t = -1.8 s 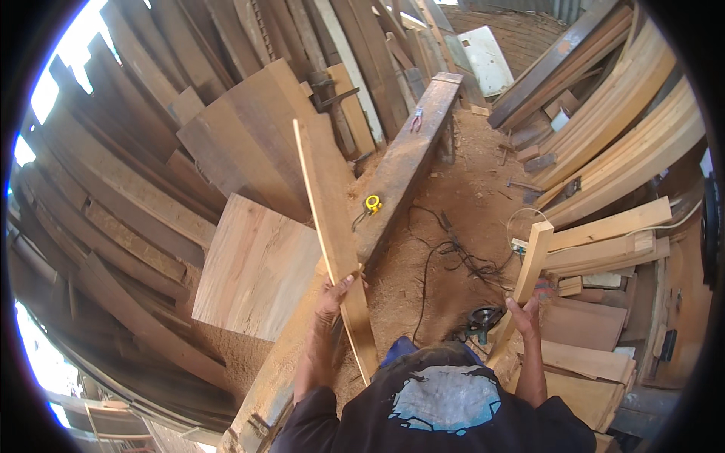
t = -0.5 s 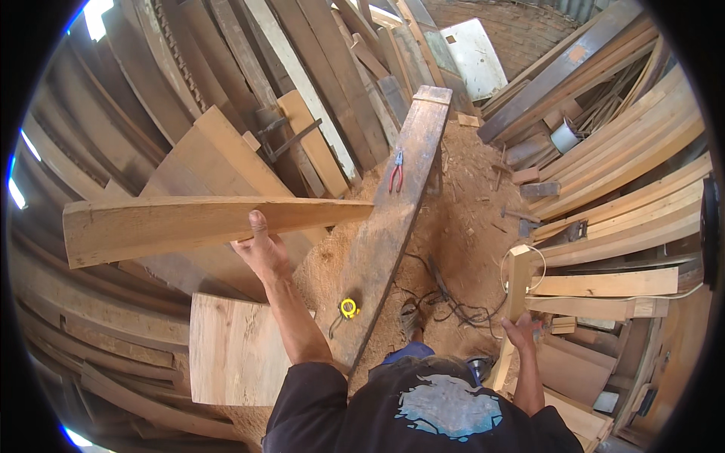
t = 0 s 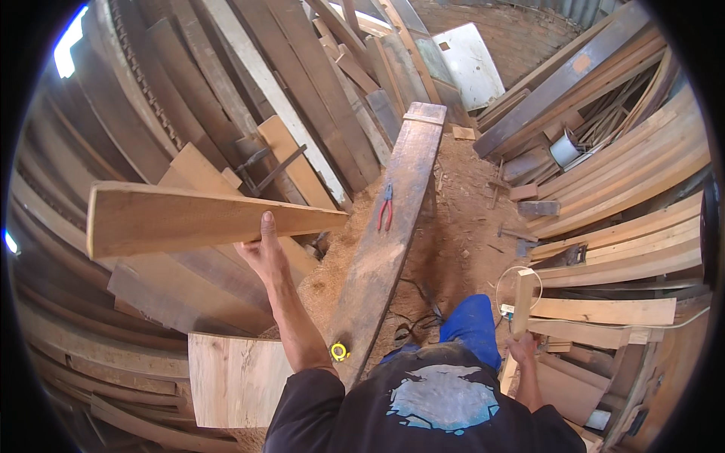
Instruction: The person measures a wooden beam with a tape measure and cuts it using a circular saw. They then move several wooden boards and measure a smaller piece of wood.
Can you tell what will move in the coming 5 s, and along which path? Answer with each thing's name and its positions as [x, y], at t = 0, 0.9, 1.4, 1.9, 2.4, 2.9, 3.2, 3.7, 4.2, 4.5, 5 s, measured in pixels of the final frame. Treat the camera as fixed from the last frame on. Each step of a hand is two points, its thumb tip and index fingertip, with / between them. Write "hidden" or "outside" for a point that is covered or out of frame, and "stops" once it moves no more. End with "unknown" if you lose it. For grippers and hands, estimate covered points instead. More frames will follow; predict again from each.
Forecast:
wide brown wooden plank: [215, 220] [318, 143] [327, 131] [334, 137] stops
long narrow pale wooden beam: [519, 323] [521, 194] [498, 155] [420, 125] [392, 214] [384, 255] [379, 273] [359, 294] [372, 294] [372, 289] [388, 285]
small light wooden block: hidden hidden hidden [315, 410] [315, 410] [315, 410] [315, 410] [314, 411] [335, 414] [406, 361] [486, 213]
left hand: [267, 215]/[248, 209] [343, 118]/[331, 116] [327, 117]/[309, 117] [442, 154]/[425, 155] [416, 181]/[409, 186] [396, 251]/[391, 256] [371, 347]/[366, 365] [344, 406]/[324, 428] [354, 404]/[356, 414] [424, 361]/[426, 356] [499, 232]/[476, 253]
right hand: [507, 342]/[513, 336] [517, 195]/[521, 187] [493, 161]/[497, 160] [425, 122]/[427, 123] [439, 169]/[415, 166] [437, 212]/[423, 207] [424, 245]/[413, 240] [412, 262]/[396, 251] [408, 245]/[397, 235] [429, 244]/[422, 239] [486, 233]/[491, 242]

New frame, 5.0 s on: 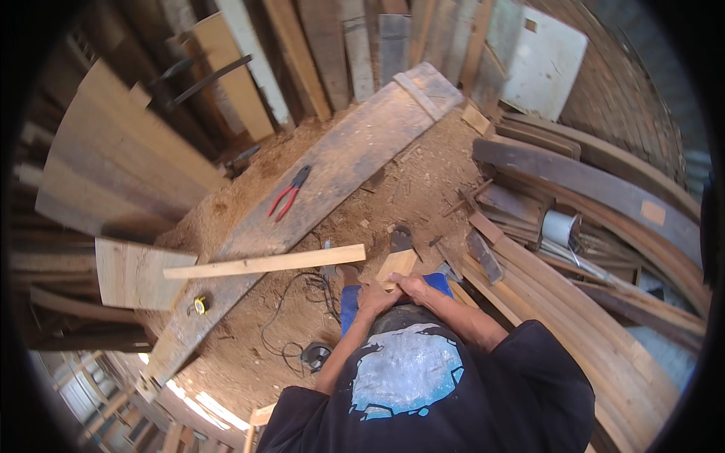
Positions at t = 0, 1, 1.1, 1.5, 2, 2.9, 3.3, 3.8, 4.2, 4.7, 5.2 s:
small light wooden block: [395, 268] [504, 216] [507, 198] [471, 171] stops
dark weathered wooden block: [148, 386] [148, 386] [148, 386] [148, 386] [148, 386] [148, 386] [148, 386] [148, 386] [148, 386] [150, 380] [153, 360]
left hand: [401, 287]/[368, 282] [282, 273]/[299, 276] [282, 274]/[298, 276] [371, 334]/[384, 307] [326, 363]/[333, 358] [298, 370]/[300, 366] [256, 375]/[259, 369] [186, 382]/[190, 380] [168, 378]/[174, 377] [163, 377]/[164, 376] [179, 355]/[182, 345]
right hand: [389, 274]/[392, 280] [531, 219]/[537, 210] [535, 202]/[541, 197] [394, 237]/[390, 222] [297, 314]/[296, 297] [212, 325]/[213, 318] [195, 335]/[197, 328] [188, 317]/[190, 309] [190, 340]/[193, 334] [190, 346]/[194, 341] [180, 347]/[183, 338]

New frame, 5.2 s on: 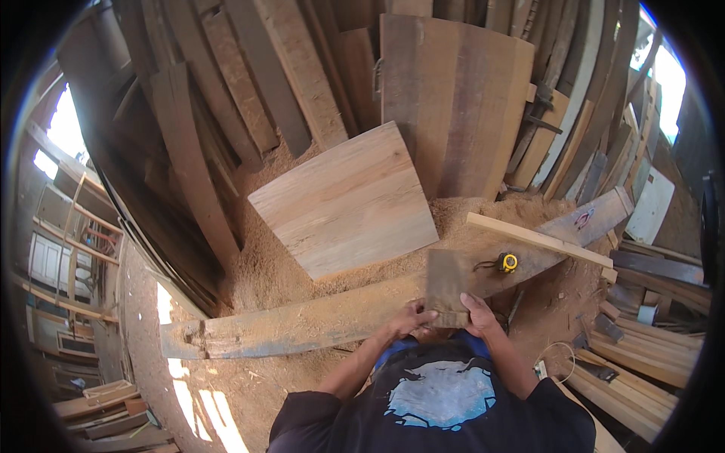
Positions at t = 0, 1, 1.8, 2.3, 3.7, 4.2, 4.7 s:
dark weathered wooden block: [449, 288] [575, 353] [616, 326] [666, 278] [668, 232] [659, 239] hidden
left hand: [434, 313]/[434, 306] [549, 274]/[544, 278] [620, 276]/[615, 278] [651, 284]/[647, 289] [660, 230]/[658, 235] [652, 235]/[650, 241] [626, 241]/[624, 246]
right hand: [460, 298]/[451, 295] [568, 360]/[564, 365] [608, 347]/[605, 348] [659, 290]/[654, 286] unknown

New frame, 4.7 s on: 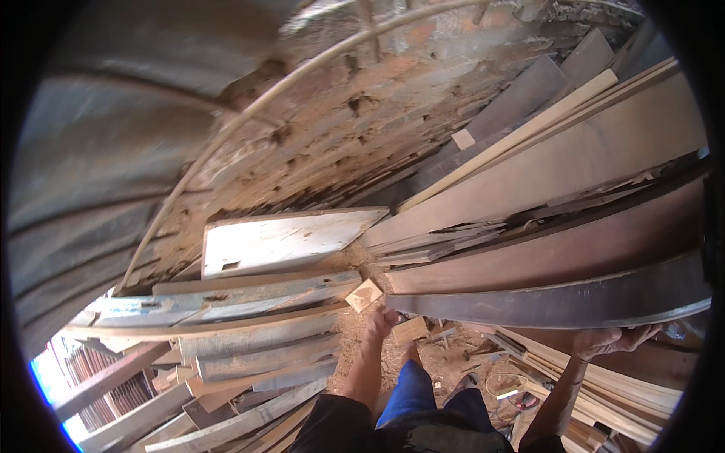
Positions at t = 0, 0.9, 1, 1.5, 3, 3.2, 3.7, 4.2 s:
left hand: [380, 304]/[388, 303] [424, 419]/[418, 412] [428, 425]/[421, 419] [432, 450]/[441, 443] outside outside outside outside
right hand: [622, 329]/[657, 310] [606, 231]/[642, 215] [602, 226]/[640, 207] [444, 347]/[451, 336] outside outside outside outside

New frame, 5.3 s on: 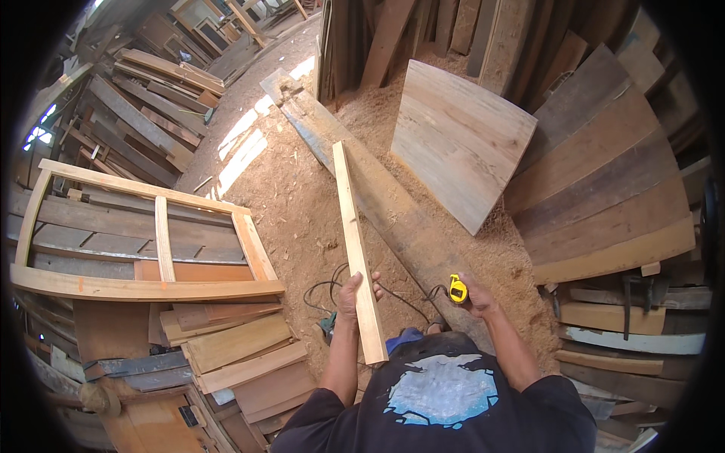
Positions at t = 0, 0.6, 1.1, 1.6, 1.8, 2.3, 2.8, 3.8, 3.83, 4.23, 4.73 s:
long narrow pale wooden beam: [355, 249] [348, 256] [341, 260] [337, 264] [335, 265] [333, 266] [318, 264] [322, 268] [322, 269] [324, 270] [320, 263]
yellow tape measure: [458, 290] [388, 298] [371, 303] [375, 268] [369, 268] [373, 269] [373, 257] [366, 235] [366, 235] [371, 234] [458, 272]
left hand: [357, 273]/[367, 271] [348, 290]/[365, 294] [337, 292]/[348, 296] [320, 292]/[340, 299] [317, 291]/[337, 299] [313, 290]/[335, 299] [309, 297]/[321, 289] unknown
right hand: [460, 274]/[450, 283] [380, 301]/[384, 274] [365, 311]/[362, 282] [366, 275]/[368, 263] [359, 273]/[361, 260] [362, 276]/[363, 263] [358, 266]/[358, 253] [355, 240]/[356, 228] [355, 240]/[356, 227] [357, 240]/[358, 228] [444, 274]/[457, 254]

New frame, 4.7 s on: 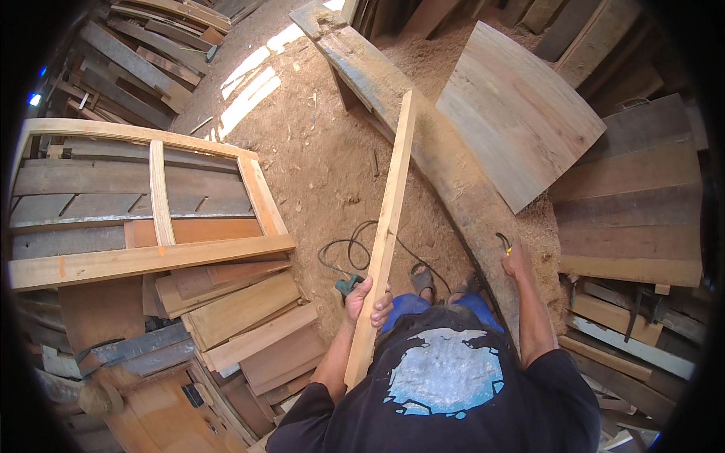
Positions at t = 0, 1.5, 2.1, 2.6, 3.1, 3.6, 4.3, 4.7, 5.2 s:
long narrow pale wooden beam: [386, 232] [560, 198] [439, 203] [425, 218] [406, 204] [408, 212] stops
yellow tape measure: [509, 251] [523, 288] [523, 288] [517, 273] [481, 272] [446, 290] [458, 270] [461, 266] [465, 261]
left hand: [366, 277]/[387, 289] [418, 274]/[414, 254] [437, 188]/[443, 180] [413, 255]/[442, 267] [406, 244]/[428, 253] [411, 263]/[428, 270] [387, 263]/[422, 273] [391, 264]/[418, 271] [394, 262]/[418, 269]
right hand: [503, 255]/[516, 236] [589, 203]/[586, 178] [449, 274]/[465, 244] [503, 281]/[518, 265] [482, 260]/[472, 260] [440, 296]/[442, 257] [458, 279]/[455, 261] unknown

